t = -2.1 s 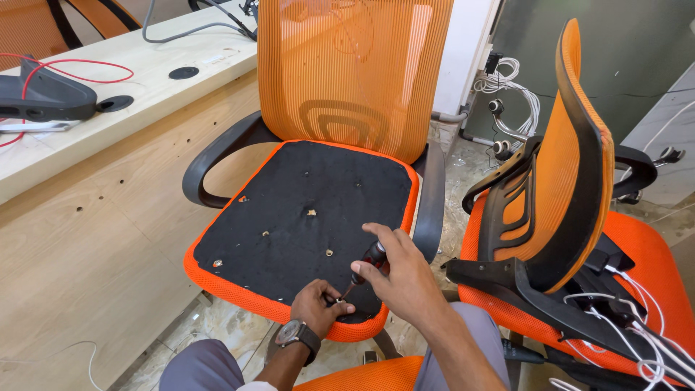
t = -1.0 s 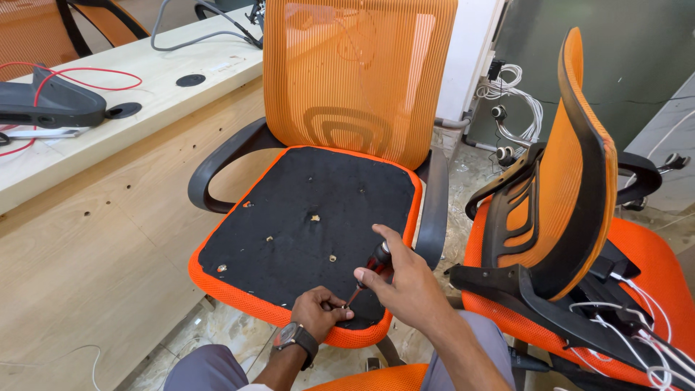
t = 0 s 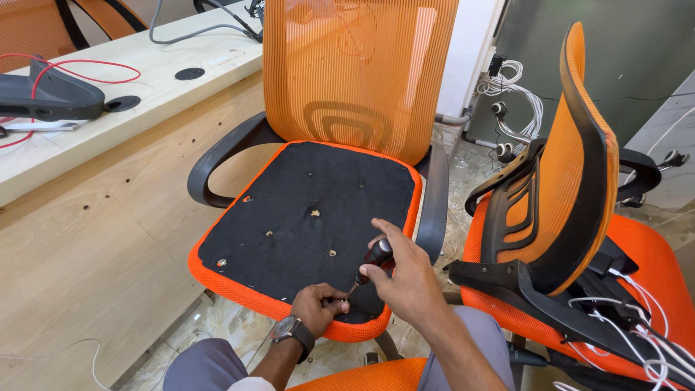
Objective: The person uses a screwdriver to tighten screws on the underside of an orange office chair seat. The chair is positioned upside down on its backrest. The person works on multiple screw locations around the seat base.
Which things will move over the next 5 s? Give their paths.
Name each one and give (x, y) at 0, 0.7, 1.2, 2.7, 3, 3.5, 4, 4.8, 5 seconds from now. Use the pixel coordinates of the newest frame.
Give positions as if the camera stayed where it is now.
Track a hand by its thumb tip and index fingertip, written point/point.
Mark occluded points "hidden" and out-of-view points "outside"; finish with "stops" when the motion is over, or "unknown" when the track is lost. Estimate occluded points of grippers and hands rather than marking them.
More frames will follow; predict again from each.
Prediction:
left hand: (349, 306)/(347, 298) (351, 306)/(347, 300) (354, 315)/(341, 308) (341, 303)/(344, 302) (335, 296)/(346, 280) (348, 308)/(343, 299) stops
right hand: (364, 268)/(373, 221) (369, 265)/(379, 221) (361, 269)/(369, 220) (372, 268)/(382, 246) (374, 269)/(380, 240) (368, 266)/(379, 232) (362, 263)/(373, 231) (364, 266)/(373, 236) (360, 268)/(368, 238)

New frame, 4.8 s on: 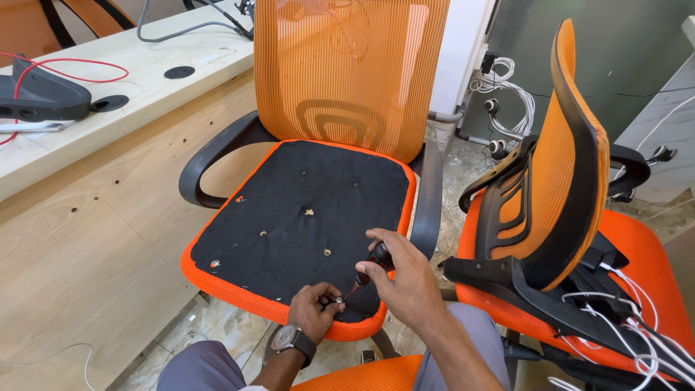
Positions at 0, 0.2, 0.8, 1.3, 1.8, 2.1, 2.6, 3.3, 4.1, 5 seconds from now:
right hand: (362, 265)/(370, 235) (357, 268)/(366, 238) (353, 261)/(357, 223) (347, 261)/(362, 229) (351, 257)/(370, 243) (357, 264)/(368, 229) (364, 264)/(365, 227) (372, 252)/(379, 222) (361, 270)/(374, 243) (368, 277)/(369, 239)

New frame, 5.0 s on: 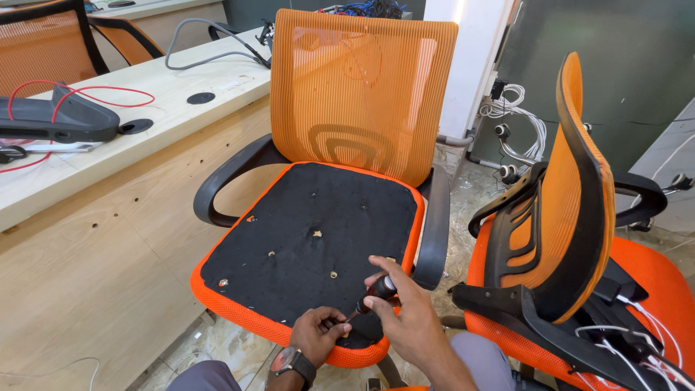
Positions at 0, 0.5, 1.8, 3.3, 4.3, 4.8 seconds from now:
dark red-handled screwdriver: (370, 299) (371, 299) (370, 299) (364, 285) (364, 281) (368, 291)
left hand: (350, 328)/(345, 321) (354, 329)/(343, 324) (354, 330)/(345, 327) (346, 321)/(354, 313) (345, 309)/(353, 304) (353, 308)/(360, 304)
right hand: (370, 303)/(371, 263) (378, 306)/(370, 270) (364, 297)/(376, 274) (351, 287)/(363, 264) (356, 292)/(359, 256) (365, 292)/(360, 256)

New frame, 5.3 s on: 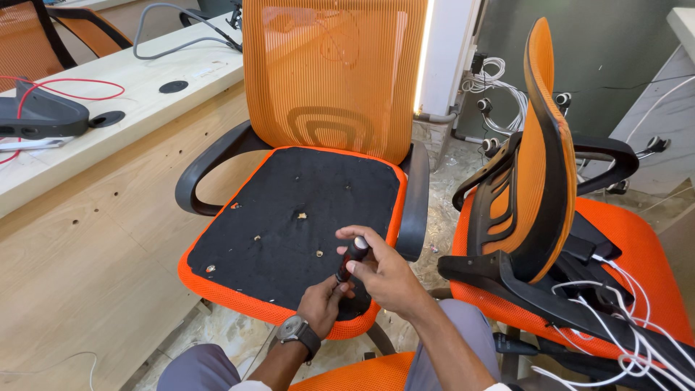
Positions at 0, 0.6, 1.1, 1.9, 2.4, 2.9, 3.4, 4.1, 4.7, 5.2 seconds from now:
left hand: (346, 282)/(350, 287) (346, 283)/(352, 285) (344, 290)/(350, 290) (339, 295)/(344, 290) (340, 293)/(342, 294) (339, 294)/(345, 292) (332, 294)/(341, 287) (340, 297)/(343, 291) (341, 298)/(344, 291) (334, 300)/(342, 297)
right hand: (343, 266)/(340, 239) (343, 264)/(337, 229) (352, 265)/(348, 235) (341, 264)/(354, 246) (341, 266)/(348, 243) (343, 269)/(353, 248) (361, 265)/(354, 242) (351, 258)/(359, 240) (342, 264)/(348, 241) (340, 267)/(340, 236)

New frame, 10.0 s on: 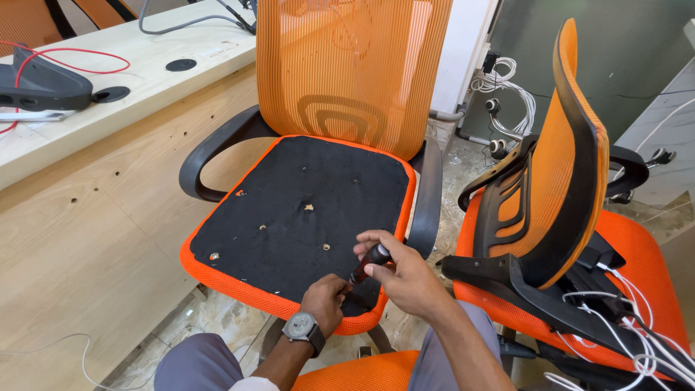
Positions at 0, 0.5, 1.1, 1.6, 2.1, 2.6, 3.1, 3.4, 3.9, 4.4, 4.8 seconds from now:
dark red-handled screwdriver: (366, 265) (364, 265) (364, 264) (362, 265) (362, 264) (363, 261) (364, 262) (364, 257) (363, 256) (362, 259) (355, 254)
right hand: (364, 269)/(357, 240) (361, 265)/(350, 239) (360, 266)/(352, 239) (362, 266)/(352, 237) (365, 271)/(352, 242) (362, 266)/(356, 232) (358, 268)/(361, 238) (352, 255)/(364, 229) (354, 258)/(363, 235) (358, 260)/(350, 235) (342, 256)/(354, 238)

